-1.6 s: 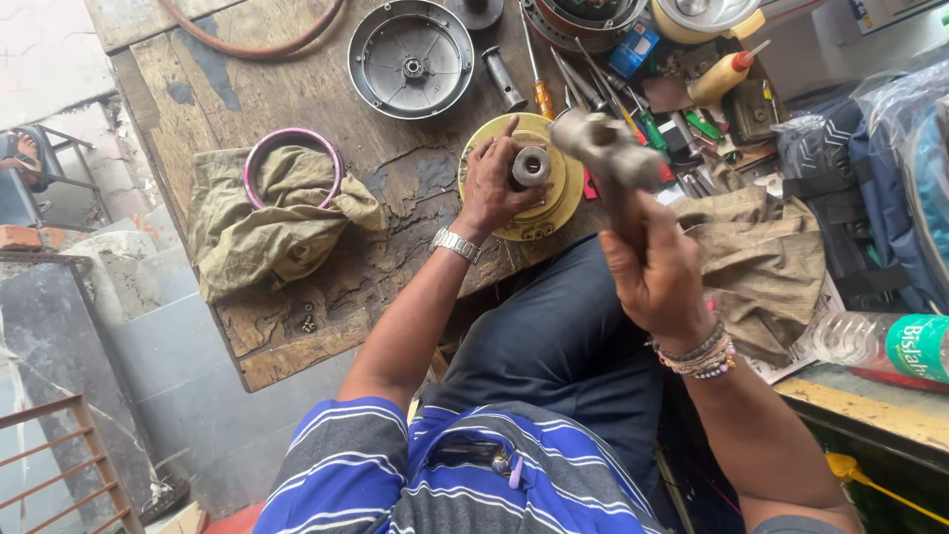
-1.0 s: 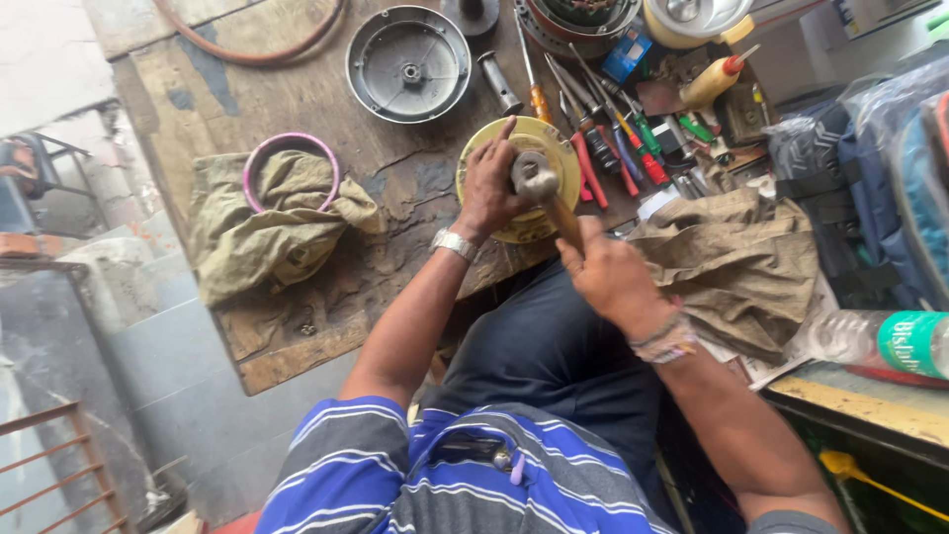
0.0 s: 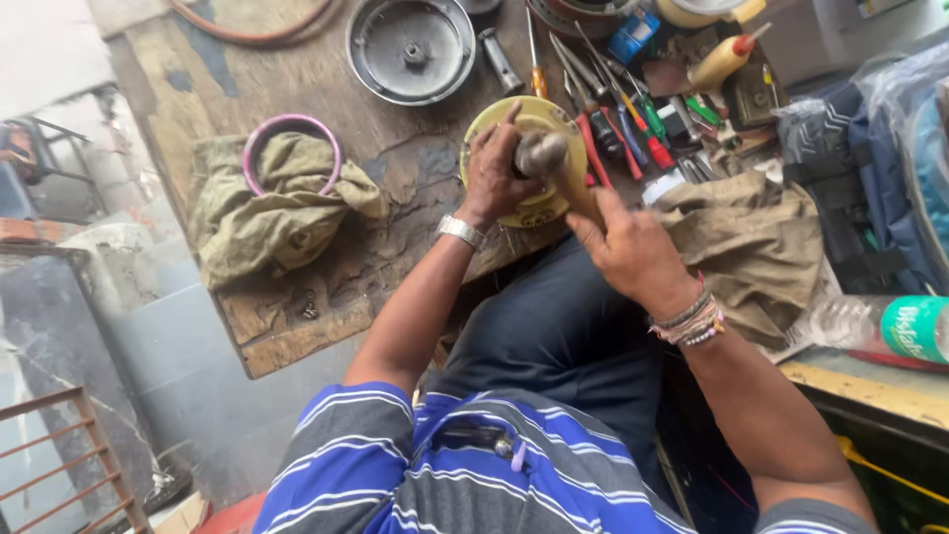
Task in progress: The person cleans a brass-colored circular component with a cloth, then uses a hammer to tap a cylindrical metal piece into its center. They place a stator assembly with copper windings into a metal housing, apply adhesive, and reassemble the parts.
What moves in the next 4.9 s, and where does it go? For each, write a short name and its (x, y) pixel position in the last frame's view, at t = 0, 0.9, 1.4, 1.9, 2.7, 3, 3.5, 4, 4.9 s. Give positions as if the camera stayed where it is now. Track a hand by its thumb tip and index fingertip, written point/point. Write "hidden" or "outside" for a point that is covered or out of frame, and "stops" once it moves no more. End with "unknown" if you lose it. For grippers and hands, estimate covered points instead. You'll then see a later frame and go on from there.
ball-peen hammer with wooden handle: (566, 181) (621, 138) (703, 247) (579, 204) (641, 227) (737, 257) (744, 266) stops
short hollow metal cylinder: (528, 157) (535, 160) (535, 161) (533, 158) (534, 158) (531, 153) (389, 182) (388, 190) (388, 190)
brass-colored motor housing with copper-wound stator: (523, 163) (523, 163) (523, 163) (523, 163) (523, 163) (523, 163) (523, 163) (528, 159) (498, 168)
left hand: (545, 177)/(528, 139) (547, 181)/(528, 147) (550, 180)/(533, 143) (546, 181)/(536, 137) (546, 178)/(529, 135) (544, 170)/(528, 132) (411, 182)/(379, 167) (543, 167)/(487, 110) (477, 147)/(539, 160)
right hand: (577, 218)/(597, 194) (591, 189)/(613, 164) (603, 233)/(617, 216) (600, 237)/(619, 219) (634, 256)/(657, 237) (723, 283)/(758, 263) (567, 271)/(581, 239) (531, 268)/(533, 252) (527, 264)/(525, 253)

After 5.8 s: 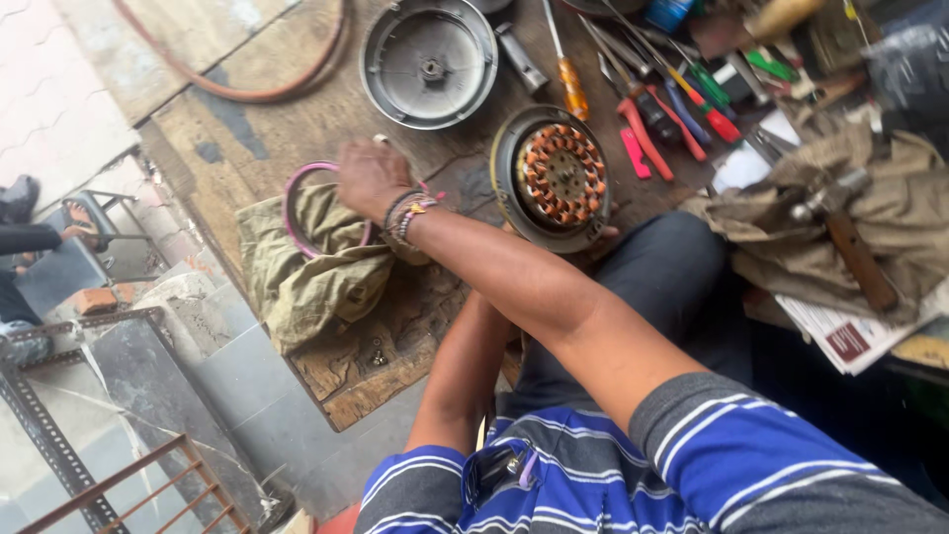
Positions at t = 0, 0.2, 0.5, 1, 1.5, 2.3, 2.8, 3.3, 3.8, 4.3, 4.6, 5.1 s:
brass-colored motor housing with copper-wound stator: (552, 178) (548, 177) hidden hidden hidden hidden hidden (536, 194) (539, 193) (540, 195) (540, 188) (552, 197)
pink ring: (328, 211) (316, 218) (444, 180) (558, 180) (538, 185) (537, 187) (543, 192) (549, 195) (552, 196) (549, 201) (543, 187) (567, 201)
right hand: (350, 174)/(353, 163) (323, 194)/(320, 176) (493, 186)/(493, 143) (614, 161)/(610, 135) (588, 163)/(585, 141) (581, 161)/(584, 141) (551, 204)/(609, 111) (525, 264)/(555, 131) (527, 266)/(566, 127) (581, 246)/(595, 183) (543, 365)/(547, 296) (546, 284)/(573, 144)

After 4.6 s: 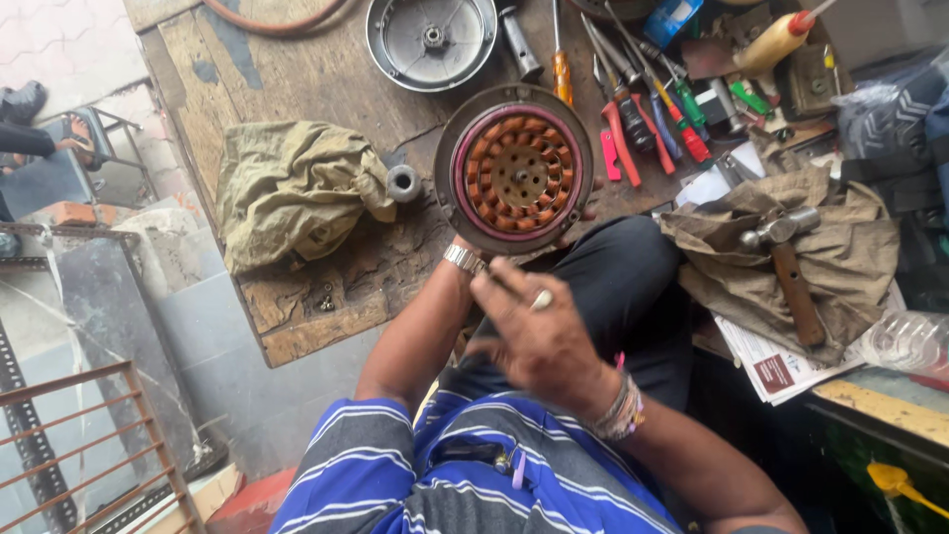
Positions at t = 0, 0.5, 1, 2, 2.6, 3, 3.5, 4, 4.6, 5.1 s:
ball-peen hammer with wooden handle: (787, 271) (787, 271) (787, 271) (788, 250) (818, 272) (634, 299) (734, 236) (679, 199) (797, 258) (797, 258)
brass-colored motor housing with copper-wound stator: (515, 169) (524, 180) (521, 195) (553, 183) (552, 145) (563, 142) (548, 188) (559, 219) (545, 183) (586, 210)
pink ring: (519, 172) (533, 184) (536, 199) (557, 185) (557, 147) (568, 145) (552, 193) (567, 226) (549, 186) (591, 216)
left hand: (482, 159)/(534, 148) (505, 160)/(542, 139) (512, 165)/(559, 150) (497, 204)/(499, 171) (497, 181)/(496, 148) (505, 179)/(503, 142) (493, 220)/(492, 181) (507, 250)/(506, 209) (478, 205)/(484, 174) (499, 185)/(527, 159)
right hand: (479, 335)/(494, 266) (503, 264)/(547, 128) (515, 256)/(570, 141) (769, 252)/(802, 237) (763, 292)/(791, 278) (604, 315)/(612, 307) (686, 267)/(692, 243) (662, 231)/(665, 226) (704, 239)/(722, 214) (566, 223)/(564, 193)

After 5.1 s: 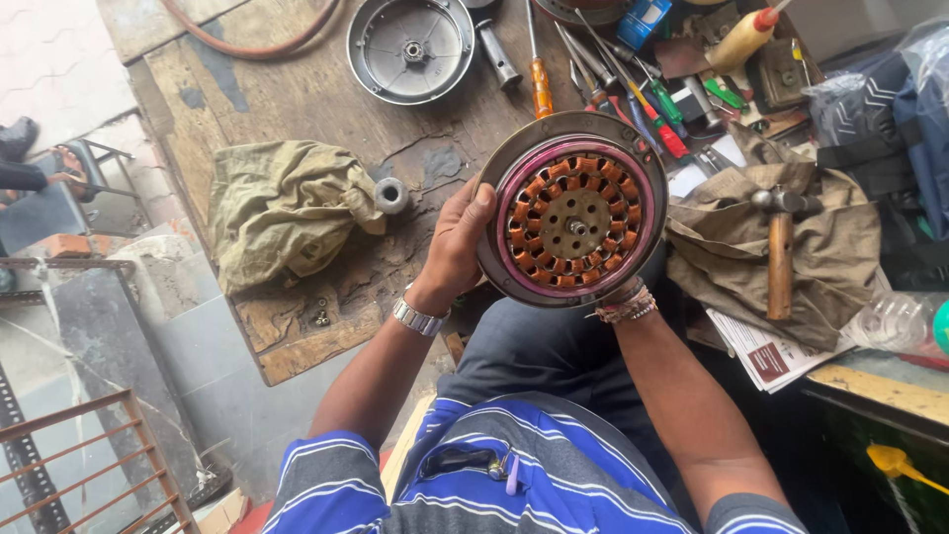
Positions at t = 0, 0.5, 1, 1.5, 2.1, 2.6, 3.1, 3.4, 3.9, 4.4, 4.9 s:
brass-colored motor housing with copper-wound stator: (571, 211) (570, 203) (578, 206) (524, 188) (517, 160) (524, 151) (452, 162) stops
pink ring: (575, 217) (572, 211) (579, 213) (530, 192) (523, 163) (531, 154) (454, 168) stops
round gray metal motor cover: (411, 46) (411, 46) (411, 46) (411, 46) (411, 46) (411, 46) (401, 42) (448, 61) (541, 158) (574, 178) (563, 160)
squeeze bottle with red cap: (743, 40) (743, 40) (743, 40) (743, 40) (743, 40) (743, 40) (743, 40) (743, 40) (743, 40) (742, 41) (710, 118)
left hand: (484, 192)/(511, 165) (480, 187)/(505, 158) (486, 195)/(514, 162) (457, 186)/(472, 158) (506, 185)/(486, 139) (436, 128)/(389, 79) (367, 76)/(352, 61) (388, 112)/(376, 78) (481, 200)/(470, 155) (526, 223)/(522, 187) (523, 211)/(515, 174)
right hand: (554, 225)/(551, 196) (543, 224)/(548, 190) (539, 227)/(551, 189) (635, 181)/(588, 163) (561, 184)/(581, 143) (568, 189)/(590, 151) (532, 208)/(582, 148) (525, 214)/(573, 149) (603, 189)/(597, 164) (714, 61)/(774, 34) (680, 156)/(730, 98)

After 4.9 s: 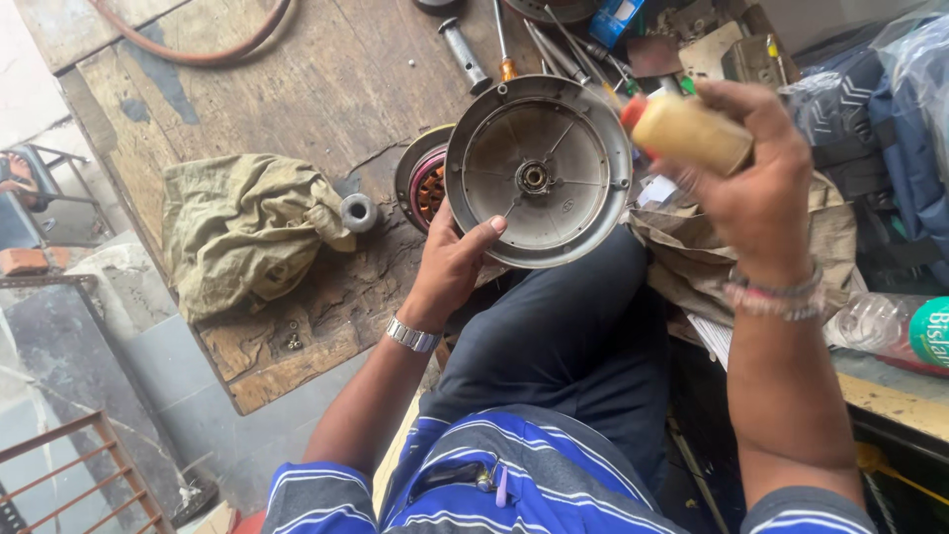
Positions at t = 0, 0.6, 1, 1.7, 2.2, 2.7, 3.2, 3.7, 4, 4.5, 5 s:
brass-colored motor housing with copper-wound stator: (427, 181) (427, 181) (427, 181) (427, 181) (427, 181) (427, 181) (427, 181) (427, 181) (427, 181) (427, 181) (496, 176)
pink ring: (430, 187) (430, 187) (430, 187) (430, 187) (430, 187) (430, 187) (430, 187) (430, 187) (430, 187) (430, 187) (506, 177)
round gray metal motor cover: (537, 174) (537, 185) (535, 181) (529, 178) (527, 166) (533, 167) (481, 180) (483, 177) (521, 172) (631, 192) (633, 184)
squeeze bottle with red cap: (687, 133) (600, 181) (595, 186) (613, 169) (635, 169) (647, 174) (758, 128) (722, 34) (720, 42) stops
left hand: (498, 223)/(489, 183) (499, 227)/(492, 185) (499, 224)/(492, 182) (494, 222)/(488, 182) (490, 214)/(484, 174) (494, 213)/(490, 174) (445, 229)/(443, 193) (440, 236)/(436, 203) (457, 208)/(467, 185) (404, 94)/(399, 97) (463, 156)/(475, 179)
right hand: (657, 165)/(707, 105) (573, 194)/(630, 126) (569, 198)/(623, 129) (585, 184)/(647, 115) (623, 172)/(680, 115) (638, 181)/(700, 128) (761, 136)/(791, 120) (701, 58)/outside (694, 132)/(676, 116) (663, 171)/(604, 136) (658, 176)/(603, 146)

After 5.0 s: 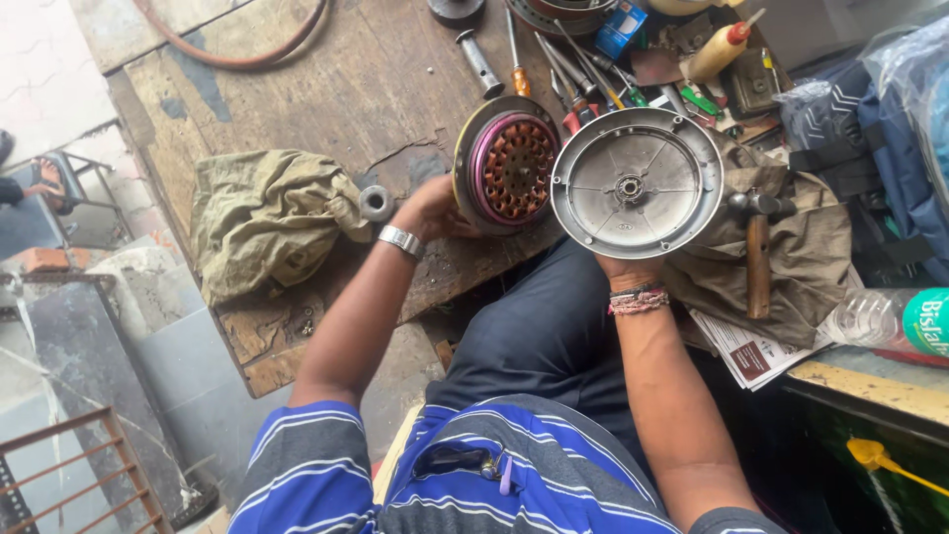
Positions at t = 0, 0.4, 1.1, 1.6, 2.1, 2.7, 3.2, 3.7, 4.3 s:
brass-colored motor housing with copper-wound stator: (507, 166) (513, 133) (448, 144) (418, 146) (426, 166) (477, 155) (491, 160) (516, 163) (484, 150)
pink ring: (516, 169) (520, 131) (452, 151) (442, 141) (442, 164) (490, 155) (508, 158) (531, 164) (495, 150)
round gray metal motor cover: (636, 184) (636, 185) (619, 177) (669, 129) (631, 127) (576, 138) (551, 146) (569, 153) (587, 153)
left hand: (475, 161)/(486, 183) (493, 131)/(529, 144) (407, 142)/(466, 120) (434, 127)/(500, 89) (427, 147)/(480, 113) (459, 144)/(494, 125) (479, 139)/(514, 133) (490, 137)/(530, 135) (454, 145)/(478, 127)
right hand: (661, 180)/(608, 151) (664, 189)/(622, 164) (663, 170)/(609, 138) (665, 129)/(610, 102) (659, 126)/(606, 98) (636, 125)/(593, 84) (598, 132)/(545, 84) (629, 114)/(561, 87) (647, 121)/(589, 96)

